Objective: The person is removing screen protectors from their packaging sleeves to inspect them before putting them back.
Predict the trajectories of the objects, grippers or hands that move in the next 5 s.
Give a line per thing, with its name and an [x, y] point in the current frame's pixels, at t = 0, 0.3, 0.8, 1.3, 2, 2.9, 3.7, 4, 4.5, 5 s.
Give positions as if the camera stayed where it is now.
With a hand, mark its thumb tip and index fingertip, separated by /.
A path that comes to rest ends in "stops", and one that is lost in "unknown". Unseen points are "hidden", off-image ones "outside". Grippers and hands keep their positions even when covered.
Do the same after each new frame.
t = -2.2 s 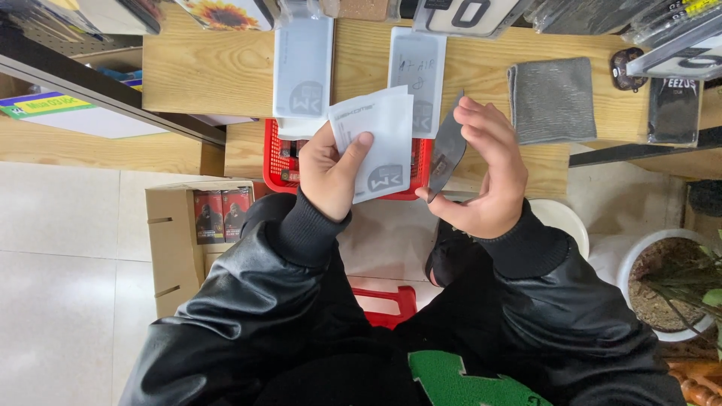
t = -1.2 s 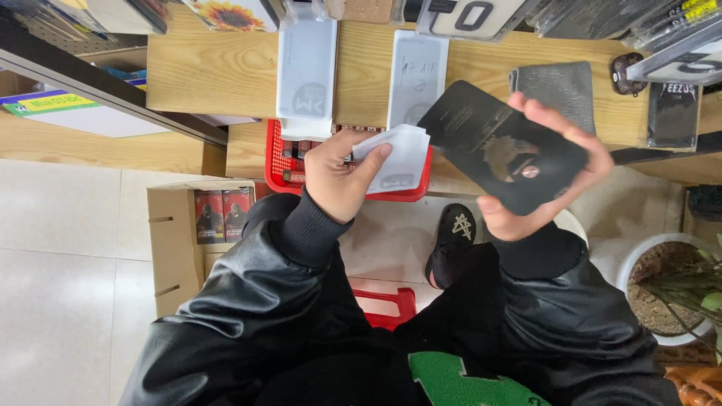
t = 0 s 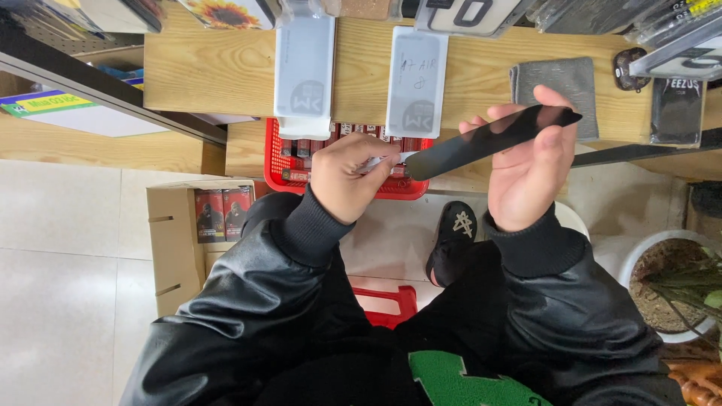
white translucent packaging sleeve: [386, 161] [384, 165] [386, 165] [389, 164] [389, 163] [389, 168] [392, 173] [403, 172] [394, 183] [405, 184]
dark glass screen protector: [492, 140] [489, 137] [487, 133] [487, 130] [493, 133] [489, 133] [458, 145] [448, 148] [401, 172] hidden
left hand: [389, 157]/[397, 155] [392, 159]/[400, 157] [394, 159]/[400, 155] [398, 161]/[403, 157] [396, 159]/[400, 154] [398, 164]/[406, 159] [413, 176]/[412, 158] [405, 172]/[420, 157] [383, 146]/[403, 143] [412, 166]/[411, 146]
right hand: [553, 129]/[538, 96] [548, 126]/[532, 97] [543, 121]/[532, 98] [541, 117]/[534, 100] [555, 120]/[538, 99] [550, 117]/[533, 101] [505, 124]/[523, 105] [480, 130]/[506, 109] [409, 171]/[424, 120] [419, 172]/[432, 135]

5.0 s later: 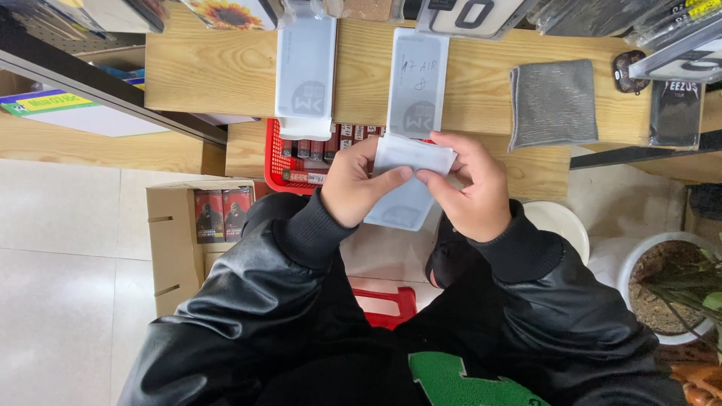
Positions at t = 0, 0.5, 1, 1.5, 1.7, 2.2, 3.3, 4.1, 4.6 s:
white translucent packaging sleeve: [406, 184] [405, 187] [403, 190] [401, 190] [399, 184] [380, 192] [414, 182] [395, 206] [384, 161]
left hand: [413, 166]/[413, 146] [418, 169]/[417, 157] [418, 171]/[419, 160] [413, 161]/[412, 155] [401, 146]/[404, 149] [326, 110]/[356, 125] [412, 159]/[401, 174] [381, 137]/[392, 172] [368, 127]/[415, 118]
right hand: [421, 172]/[433, 135] [420, 164]/[430, 147] [419, 165]/[427, 153] [421, 169]/[441, 121] [400, 190]/[400, 168] [372, 241]/[365, 241] [422, 165]/[418, 168] [425, 158]/[423, 161] [403, 181]/[405, 172]

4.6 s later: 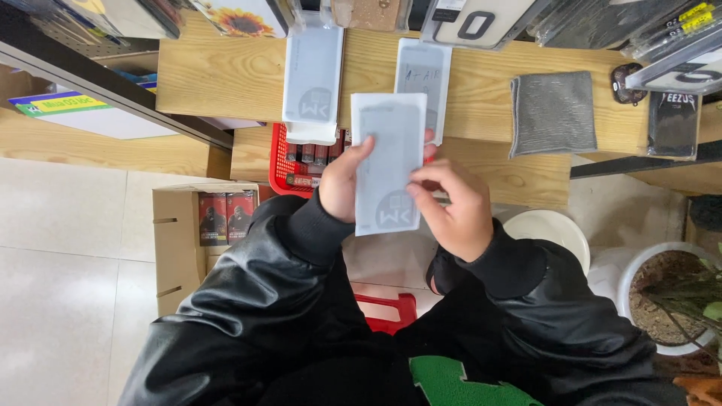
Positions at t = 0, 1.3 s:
white translucent packaging sleeve: [388, 164] [352, 113]
left hand: [373, 131]/[419, 123] [351, 95]/[349, 84]
right hand: [407, 184]/[409, 175] [443, 139]/[446, 109]

